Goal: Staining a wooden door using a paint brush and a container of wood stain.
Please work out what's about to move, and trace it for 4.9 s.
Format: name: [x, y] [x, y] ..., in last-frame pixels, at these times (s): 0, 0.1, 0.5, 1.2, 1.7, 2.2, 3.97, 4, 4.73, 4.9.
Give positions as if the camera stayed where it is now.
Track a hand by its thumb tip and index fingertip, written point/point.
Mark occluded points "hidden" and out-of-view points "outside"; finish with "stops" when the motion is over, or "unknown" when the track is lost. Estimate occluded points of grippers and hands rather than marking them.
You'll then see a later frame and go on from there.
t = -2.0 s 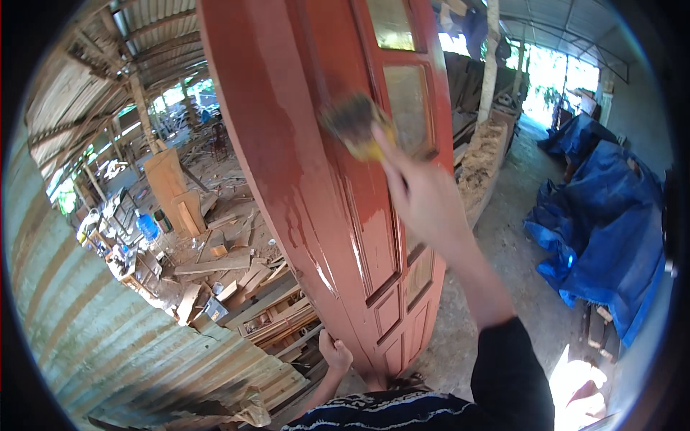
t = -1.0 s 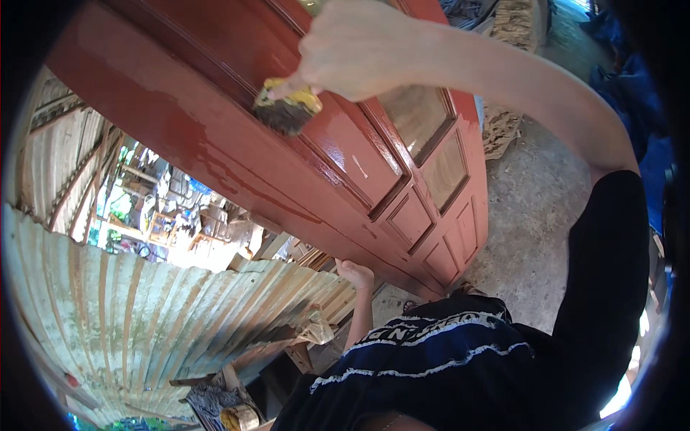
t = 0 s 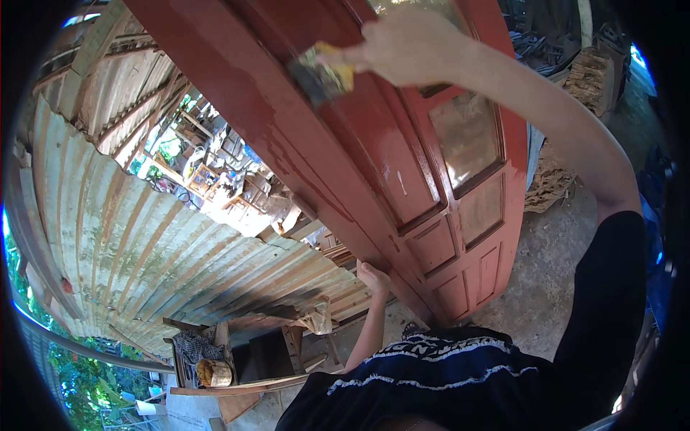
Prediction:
yellow-handled paint brush: [340, 65] [334, 63] [382, 133] [423, 237] [424, 219] [432, 227] [544, 166] [547, 163] [518, 188] [471, 222]
right hand: [379, 63]/[339, 63] [378, 59]/[344, 53] [413, 128]/[372, 128] [433, 241]/[414, 219] [430, 239]/[431, 210] [444, 240]/[445, 220] [536, 177]/[531, 177] [537, 174]/[532, 175] [516, 198]/[513, 188] [481, 232]/[476, 224]

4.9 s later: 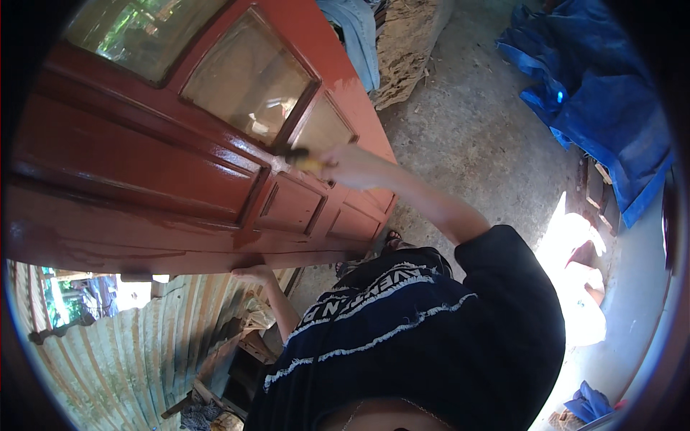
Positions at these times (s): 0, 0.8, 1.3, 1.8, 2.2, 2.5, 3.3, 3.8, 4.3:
yellow-handled paint brush: [310, 164] [314, 126] [325, 104] [328, 93] [325, 76] [312, 119] [301, 154] [29, 143] [56, 179]
left hand: [232, 275]/[231, 255] [238, 276]/[241, 254] [242, 272]/[250, 256] [246, 269]/[242, 248] [240, 272]/[238, 248] [239, 274]/[238, 249] [244, 267]/[250, 251] [243, 258]/[246, 250] [252, 255]/[248, 250]
right hand: [327, 169]/[319, 161] [331, 146]/[316, 124] [339, 122]/[330, 103] [345, 110]/[330, 92] [347, 90]/[329, 82] [349, 116]/[315, 117] [324, 159]/[292, 128] unknown

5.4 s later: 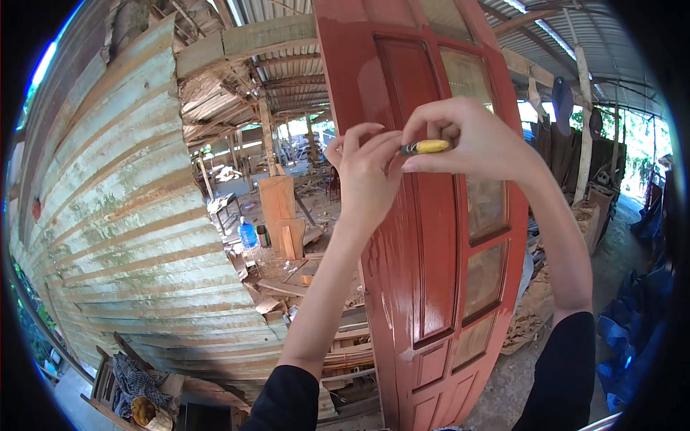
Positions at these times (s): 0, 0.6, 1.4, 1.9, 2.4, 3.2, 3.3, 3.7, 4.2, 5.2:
yellow-handled paint brush: [418, 148] [392, 38] [402, 47] [418, 165] [394, 61] [400, 241] [399, 262] [393, 327] [395, 345] [404, 234]
left hand: [405, 158]/[403, 145] [345, 176]/[337, 166] [336, 187]/[330, 175] [331, 195]/[332, 184] [334, 197]/[338, 188] [332, 193]/[335, 185] [336, 195]/[338, 186] [341, 299]/[333, 290] [316, 360]/[307, 352] [354, 379]/[349, 368]
right hand: [413, 167]/[419, 151] [385, 39]/[392, 36] [422, 17]/[414, 27] [426, 152]/[421, 158] [392, 43]/[389, 53] [430, 44]/[418, 65] unknown

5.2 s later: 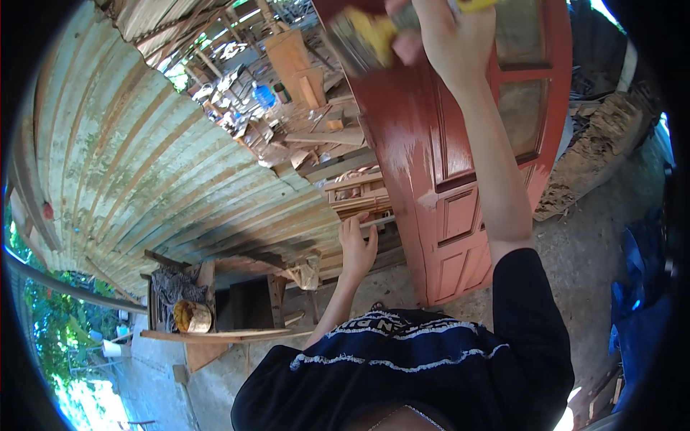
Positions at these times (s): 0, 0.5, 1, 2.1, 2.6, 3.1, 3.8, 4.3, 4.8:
yellow-handled paint brush: [390, 28] [395, 117] [353, 157] [386, 188] [389, 199] [428, 200] [427, 201] [454, 199] [460, 234]
left hand: [372, 231]/[365, 218] [356, 242]/[352, 233] [363, 241]/[362, 233] [354, 242]/[354, 237] [361, 244]/[361, 237] [348, 102]/[332, 84] [404, 74]/[334, 47] [397, 70]/[334, 48] [394, 69]/[328, 50]
right hand: outside/[402, 1] [423, 75]/[415, 97] [367, 141]/[367, 152] [392, 200]/[409, 192] [403, 219]/[413, 205] [461, 209]/[440, 208] [440, 211]/[432, 208] [471, 199]/[456, 198] [483, 234]/[469, 234]

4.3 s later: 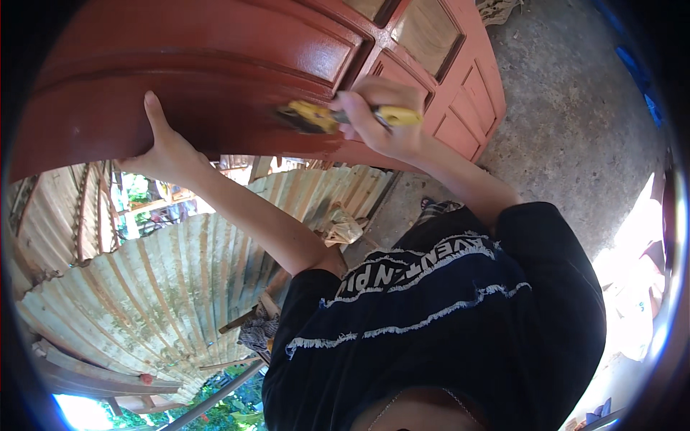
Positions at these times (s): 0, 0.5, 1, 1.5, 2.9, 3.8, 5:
yellow-handled paint brush: [332, 116] [399, 122] [285, 134] [375, 141] [313, 181] [341, 167] [435, 193]
left hand: [154, 94]/[119, 138] [151, 98]/[119, 144] [149, 98]/[123, 139] [149, 98]/[125, 145] [152, 96]/[127, 138] [148, 98]/[129, 141] [434, 195]/[432, 182]
right hand: [348, 99]/[338, 110] [425, 102]/[411, 113] [286, 138]/[292, 144] [371, 142]/[380, 147] [329, 196]/[334, 194] [370, 186]/[365, 187] [429, 219]/[430, 196]

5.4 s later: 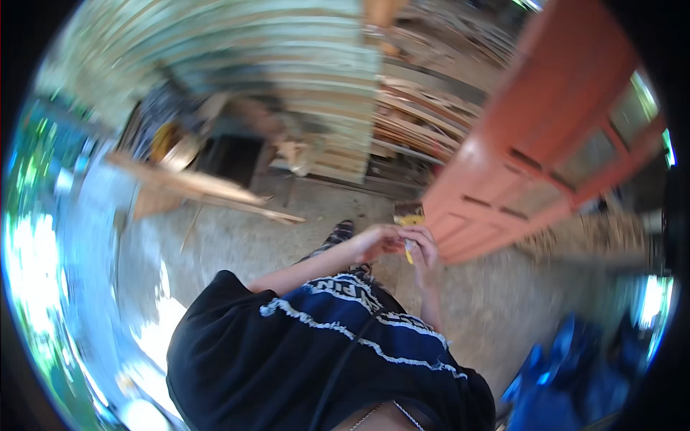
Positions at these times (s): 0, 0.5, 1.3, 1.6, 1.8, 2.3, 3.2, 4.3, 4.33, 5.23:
yellow-handled paint brush: [409, 226] [283, 195] [165, 145] [165, 148] [165, 147] [171, 141] [165, 144] [185, 112] stops
left hand: [398, 233]/[404, 236] [283, 200]/[294, 199] [203, 151]/[168, 169] stops
right hand: [412, 254]/[403, 236] [285, 215]/[283, 200] [157, 146]/[166, 147] [158, 148]/[166, 150] [157, 149]/[167, 148] [162, 137]/[170, 138] [160, 140]/[165, 139] [189, 83]/[193, 90] [188, 83]/[192, 90] [194, 87]/[197, 93]

